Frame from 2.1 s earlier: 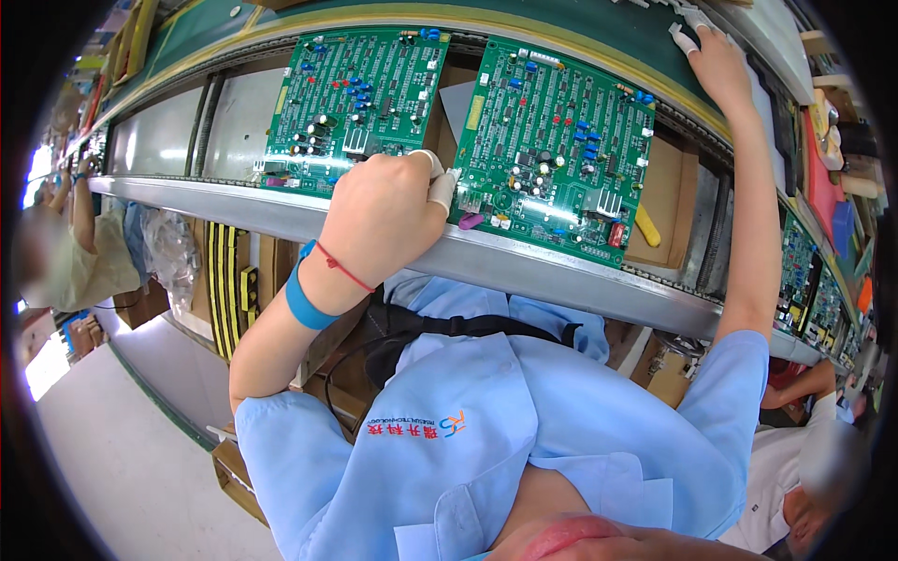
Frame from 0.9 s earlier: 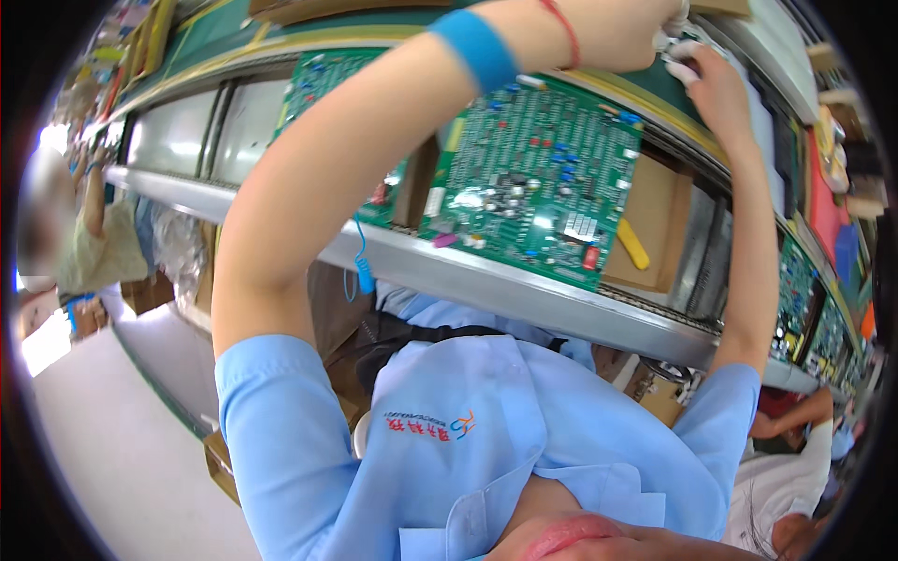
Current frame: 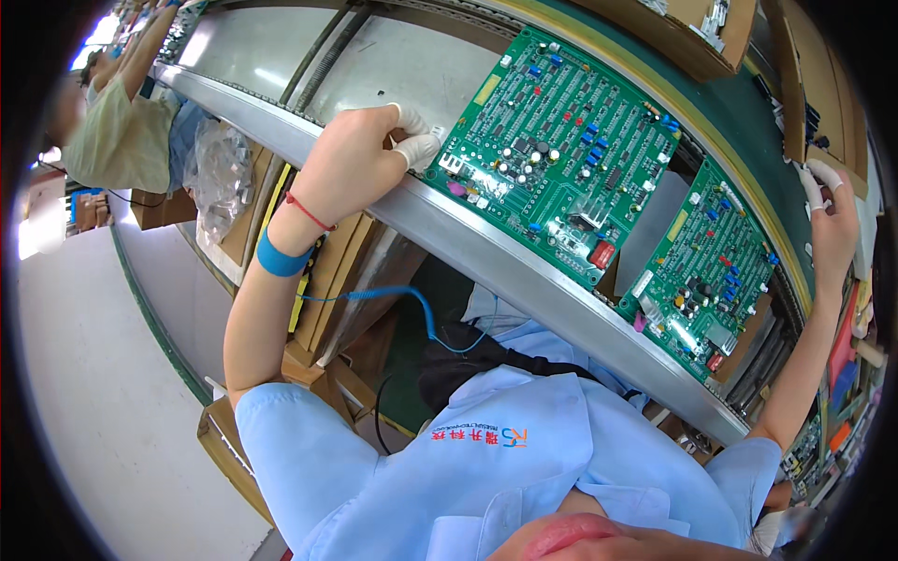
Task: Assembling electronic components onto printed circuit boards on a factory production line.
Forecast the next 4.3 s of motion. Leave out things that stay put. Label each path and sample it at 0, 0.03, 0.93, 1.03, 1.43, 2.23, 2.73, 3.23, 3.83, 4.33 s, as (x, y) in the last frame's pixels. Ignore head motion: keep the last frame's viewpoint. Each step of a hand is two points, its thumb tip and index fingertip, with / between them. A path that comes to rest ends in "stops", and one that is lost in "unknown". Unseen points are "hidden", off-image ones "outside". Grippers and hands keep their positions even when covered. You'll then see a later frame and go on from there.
long white connector: (819, 182) (818, 181) (575, 52) (572, 51) (576, 57) stops
small white connector: (432, 136) (435, 139) (450, 152) stops
silver finned heat sink: hidden hidden hidden hidden hidden hidden hidden hidden outside (711, 113)
small black block component: hidden hidden hidden hidden hidden hidden hidden hidden (822, 338) (840, 349)
left hand: (419, 140)/(417, 136) (421, 140)/(417, 137) (401, 95)/(400, 111) (401, 97)/(402, 107) (382, 104)/(390, 107) (532, 17)/(530, 4) outside outside outside (685, 90)/(708, 68)
right hand: (810, 182)/(812, 165) (807, 177)/(808, 161) (591, 57)/(593, 48) (588, 53)/(584, 47) (626, 59)/(626, 49) (817, 310)/(830, 294) (824, 313)/(832, 299) (821, 325)/(840, 314) (816, 330)/(827, 324) (844, 353)/(845, 337)

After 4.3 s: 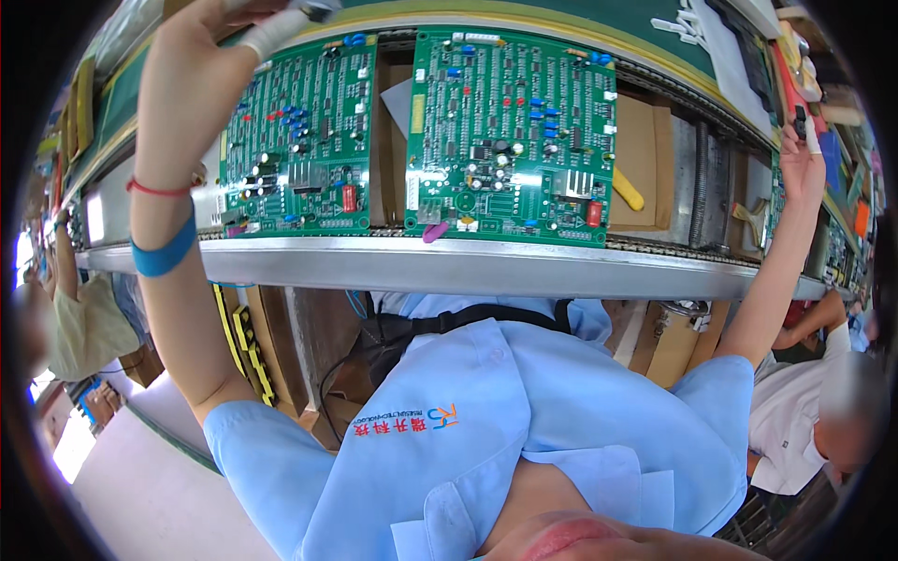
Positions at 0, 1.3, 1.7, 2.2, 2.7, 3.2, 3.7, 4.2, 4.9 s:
silver finned heat sink: (317, 8) (390, 156) (438, 205) (437, 199) stops
small black block component: (800, 121) (455, 177) stops
small black block component: hidden hidden hidden (562, 131) (565, 136) (528, 121) (493, 108) (461, 98) (240, 182)
left hand: (286, 21)/outside (372, 174)/(379, 139) (407, 184)/(436, 161) (407, 188)/(430, 164) (419, 192)/(428, 177) (401, 198)/(423, 170) (422, 195)/(420, 193) outside (148, 101)/(147, 97)
right hand: (808, 124)/(799, 107) (483, 193)/(474, 162) (511, 149)/(505, 123) (550, 160)/(536, 119) (534, 164)/(534, 132) (546, 163)/(537, 131) (528, 144)/(527, 122) (463, 127)/(434, 95) (247, 184)/(223, 172)

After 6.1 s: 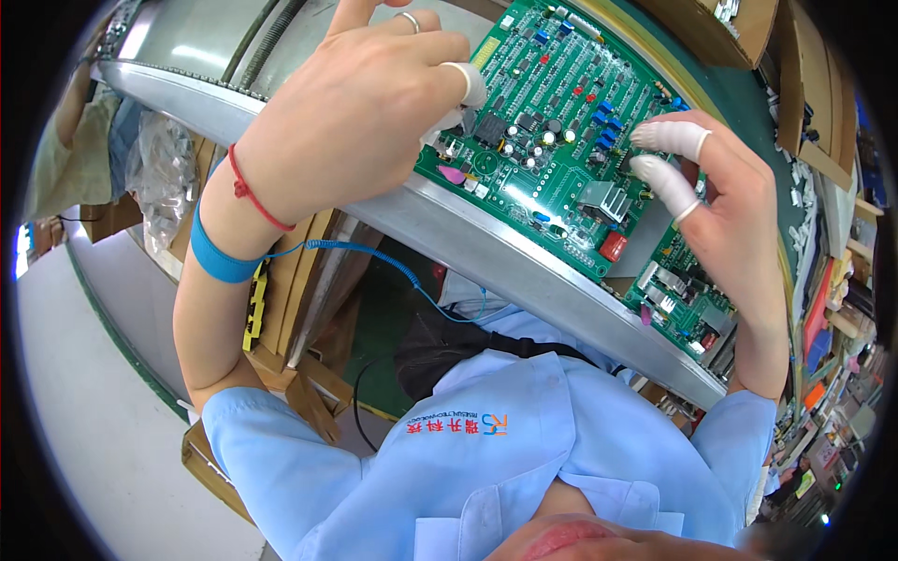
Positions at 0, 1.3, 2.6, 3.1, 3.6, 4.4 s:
black cylindrical capacitor: hidden hidden hidden hidden (735, 352) (682, 318)
left hand: (409, 101)/(442, 104) (720, 48)/(727, 58) (721, 32)/(713, 27) unknown
right hand: (643, 166)/(647, 142) (783, 195)/(794, 185) (795, 92)/(790, 84) (829, 239)/(810, 221) (730, 326)/(712, 312) (661, 299)/(683, 303)

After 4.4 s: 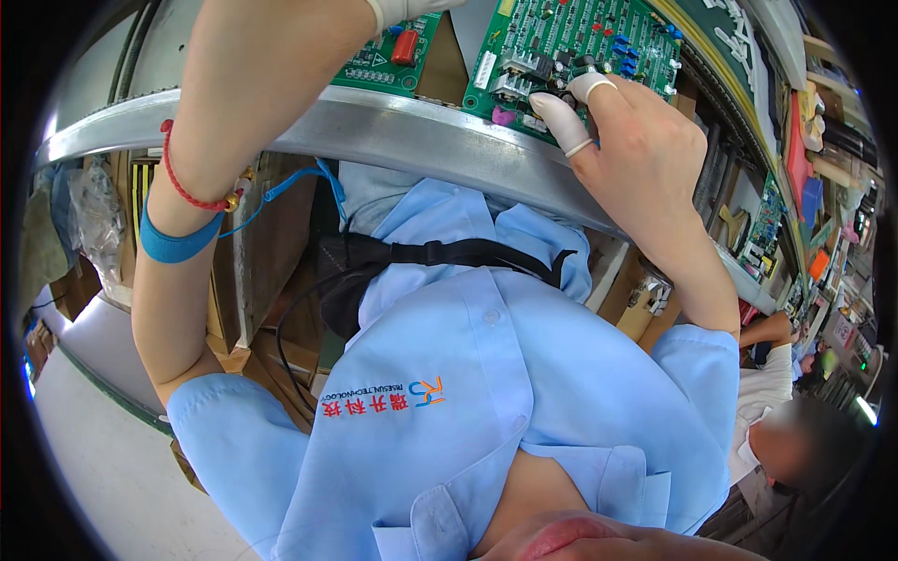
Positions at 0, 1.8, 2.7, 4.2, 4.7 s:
white rectangular component: hidden hidden (224, 66) (317, 30) hidden
left hand: outside (525, 110)/(571, 71) (148, 119)/(146, 88) (258, 54)/(258, 41) (261, 65)/(276, 35)

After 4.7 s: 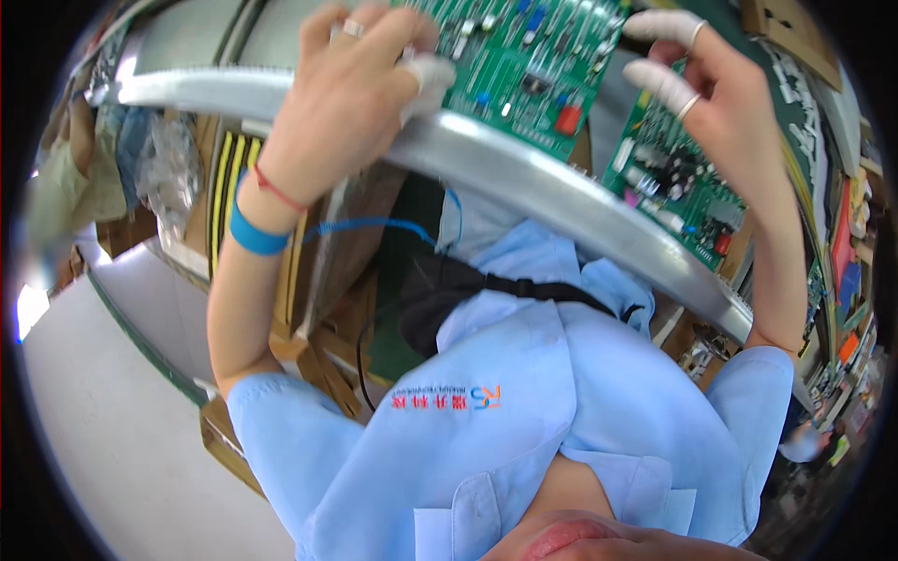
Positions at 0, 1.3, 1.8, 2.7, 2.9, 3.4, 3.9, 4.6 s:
silver finned heat sink: hidden hidden hidden hidden hidden (680, 384) (664, 382) (700, 392)
yellow and black transformer: hidden hidden hidden hidden (271, 204) (259, 200) (256, 194) (261, 199)
left hand: (427, 93)/(449, 71) (287, 199)/(265, 182) (270, 190)/(252, 169) (258, 208)/(248, 188) (278, 203)/(264, 186) (268, 209)/(260, 178) (258, 208)/(252, 179) (260, 216)/(254, 188)
right hand: (642, 74)/(640, 39) (787, 283)/(797, 263) (698, 377)/(701, 378) (674, 352)/(690, 355) (674, 356)/(692, 354) (678, 382)/(686, 380) (663, 374)/(676, 372) (699, 386)/(705, 382)

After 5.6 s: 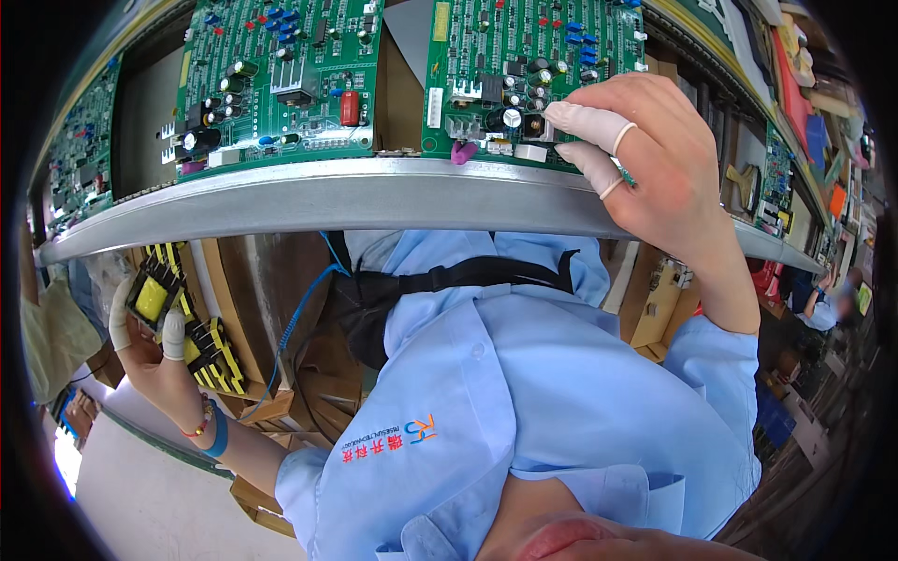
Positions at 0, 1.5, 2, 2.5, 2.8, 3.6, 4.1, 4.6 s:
yellow and black transformer: (153, 297) (502, 153) (611, 107) hidden hidden hidden (643, 141) (612, 141)
yellow and black transformer: hidden (361, 233) (488, 167) (497, 148) (448, 129) (478, 112) (511, 128) (242, 71)
left hand: (171, 309)/(128, 283) (449, 203)/(415, 34) (568, 112)/(552, 25) (567, 117)/(559, 46) (526, 98)/(510, 39) (563, 116)/(537, 45) (608, 106)/(571, 36) (123, 35)/outside
right hand: (577, 147)/(569, 120) (721, 155)/(733, 114) unknown

